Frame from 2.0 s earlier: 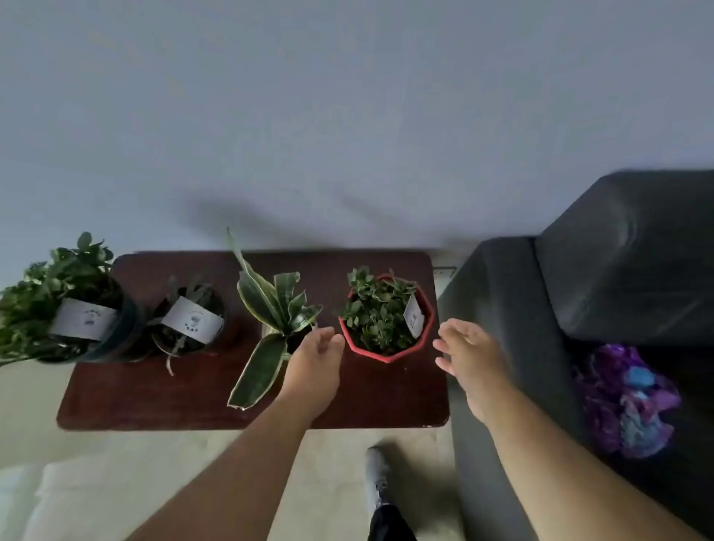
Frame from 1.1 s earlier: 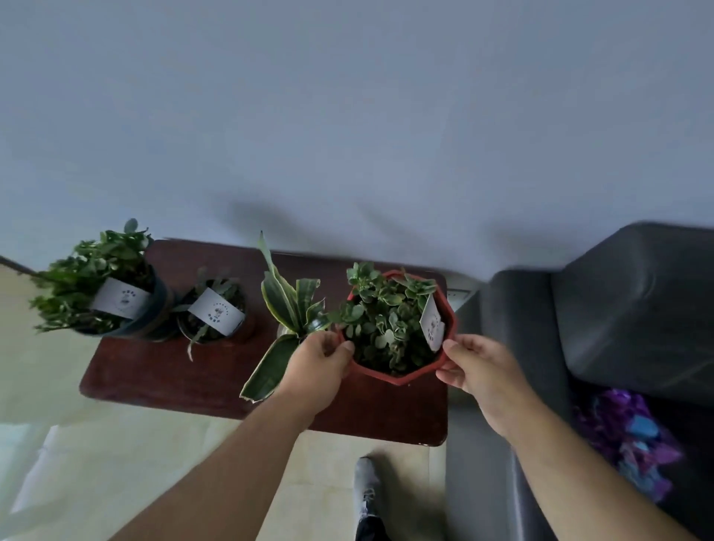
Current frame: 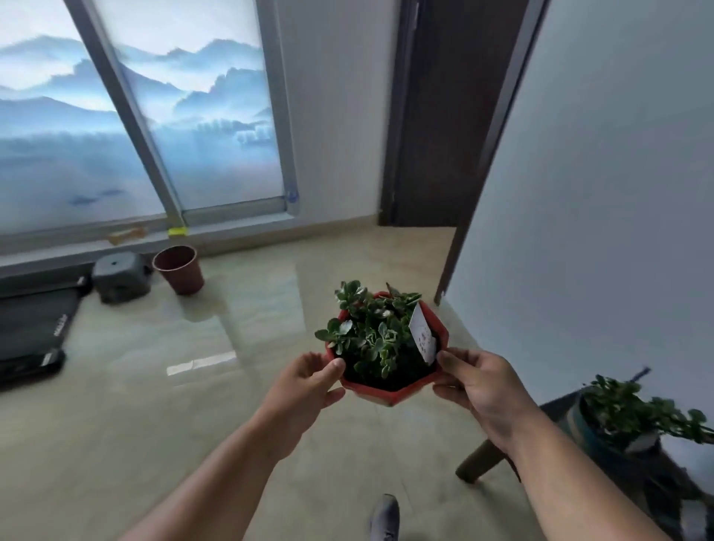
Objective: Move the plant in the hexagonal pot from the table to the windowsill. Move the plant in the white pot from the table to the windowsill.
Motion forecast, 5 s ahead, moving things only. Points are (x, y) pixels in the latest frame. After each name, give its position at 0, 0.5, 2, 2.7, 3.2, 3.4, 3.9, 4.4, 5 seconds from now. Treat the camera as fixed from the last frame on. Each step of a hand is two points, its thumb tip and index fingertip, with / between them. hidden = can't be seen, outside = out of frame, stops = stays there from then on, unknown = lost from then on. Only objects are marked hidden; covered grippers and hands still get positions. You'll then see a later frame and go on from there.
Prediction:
leafy plant in red hexagonal pot: (383, 346) (291, 231) (206, 146) (189, 169) (200, 210) (201, 217) (199, 222) stops
left hand: (341, 364)/(343, 370) (262, 241)/(266, 248) (186, 144)/(186, 148) (172, 165)/(171, 166) (187, 210)/(186, 210) (187, 217)/(187, 216) (187, 220)/(186, 221) (176, 182)/(175, 185) (180, 93)/(181, 91)
right hand: (437, 355)/(430, 360) (327, 227)/(327, 231) (222, 136)/(223, 139) (202, 161)/(201, 162) (211, 203)/(208, 203) (211, 211)/(210, 212) (210, 214)/(209, 214) (201, 175)/(206, 180) (204, 90)/(214, 98)

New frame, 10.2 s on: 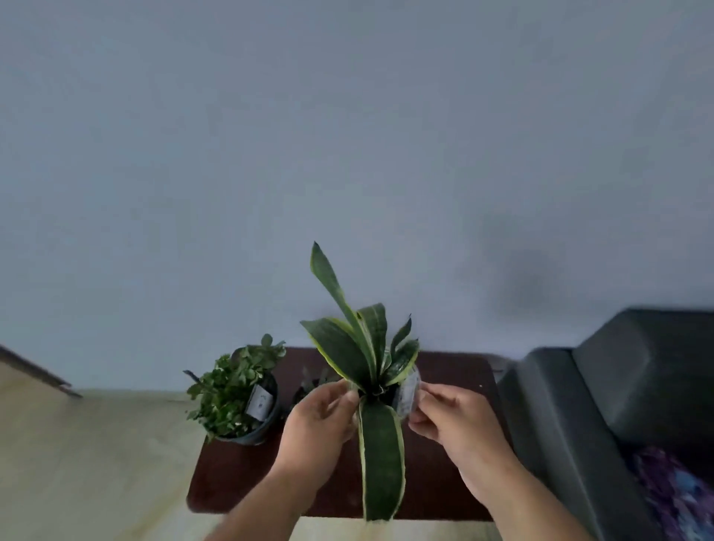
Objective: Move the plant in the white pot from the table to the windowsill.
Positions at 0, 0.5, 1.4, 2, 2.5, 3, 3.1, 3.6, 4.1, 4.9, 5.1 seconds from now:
snake plant in white pot: (379, 390) (166, 471) hidden hidden hidden hidden hidden hidden outside outside outside
left hand: (358, 396)/(357, 389) (85, 535)/(117, 490) unknown
right hand: (418, 399)/(405, 394) (230, 422)/(203, 437) unknown

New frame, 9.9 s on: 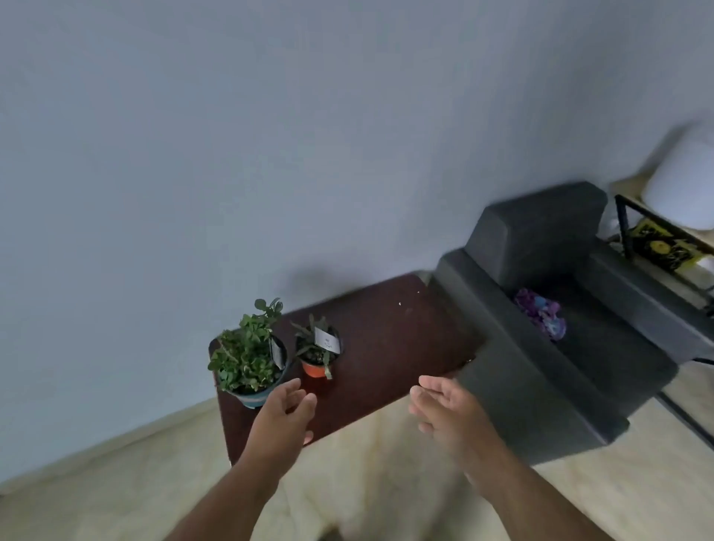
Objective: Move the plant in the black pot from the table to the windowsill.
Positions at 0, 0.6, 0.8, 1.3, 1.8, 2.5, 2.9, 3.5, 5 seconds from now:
small cactus in black-rimmed orange pot: (318, 351) (318, 351) (318, 351) (319, 351) (338, 314) (178, 351) outside hidden hidden
left hand: (310, 394)/(300, 377) (322, 353)/(307, 352) (320, 357)/(305, 362) (309, 360)/(308, 360) (331, 327)/(328, 331) (146, 413)/(146, 420) unknown
right hand: (412, 390)/(417, 379) (370, 327)/(371, 326) (359, 328)/(359, 329) (343, 342)/(339, 341) (367, 304)/(361, 299) (229, 322)/(218, 326) outside unknown

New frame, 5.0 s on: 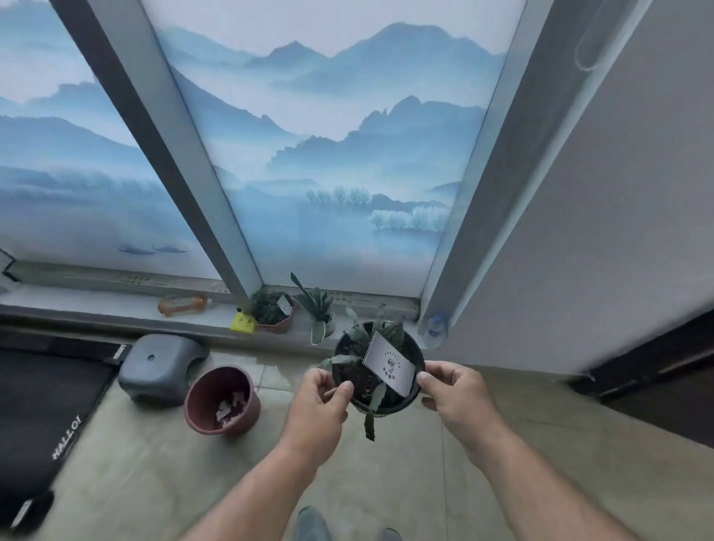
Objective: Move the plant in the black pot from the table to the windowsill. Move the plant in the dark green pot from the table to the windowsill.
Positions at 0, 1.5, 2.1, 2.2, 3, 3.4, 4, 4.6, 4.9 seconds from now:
small cactus in black-rimmed orange pot: (378, 368) (359, 319) (357, 318) (360, 319) (360, 319) hidden hidden hidden hidden
left hand: (348, 382)/(342, 386) (349, 326)/(345, 327) (345, 325)/(342, 325) (346, 326)/(340, 326) (361, 222)/(357, 213) (474, 269)/(486, 252) unknown
right hand: (417, 373)/(407, 370) (375, 324)/(371, 321) (373, 323)/(365, 320) (376, 323)/(378, 323) (419, 220)/(422, 225) (538, 328)/(544, 324) unknown

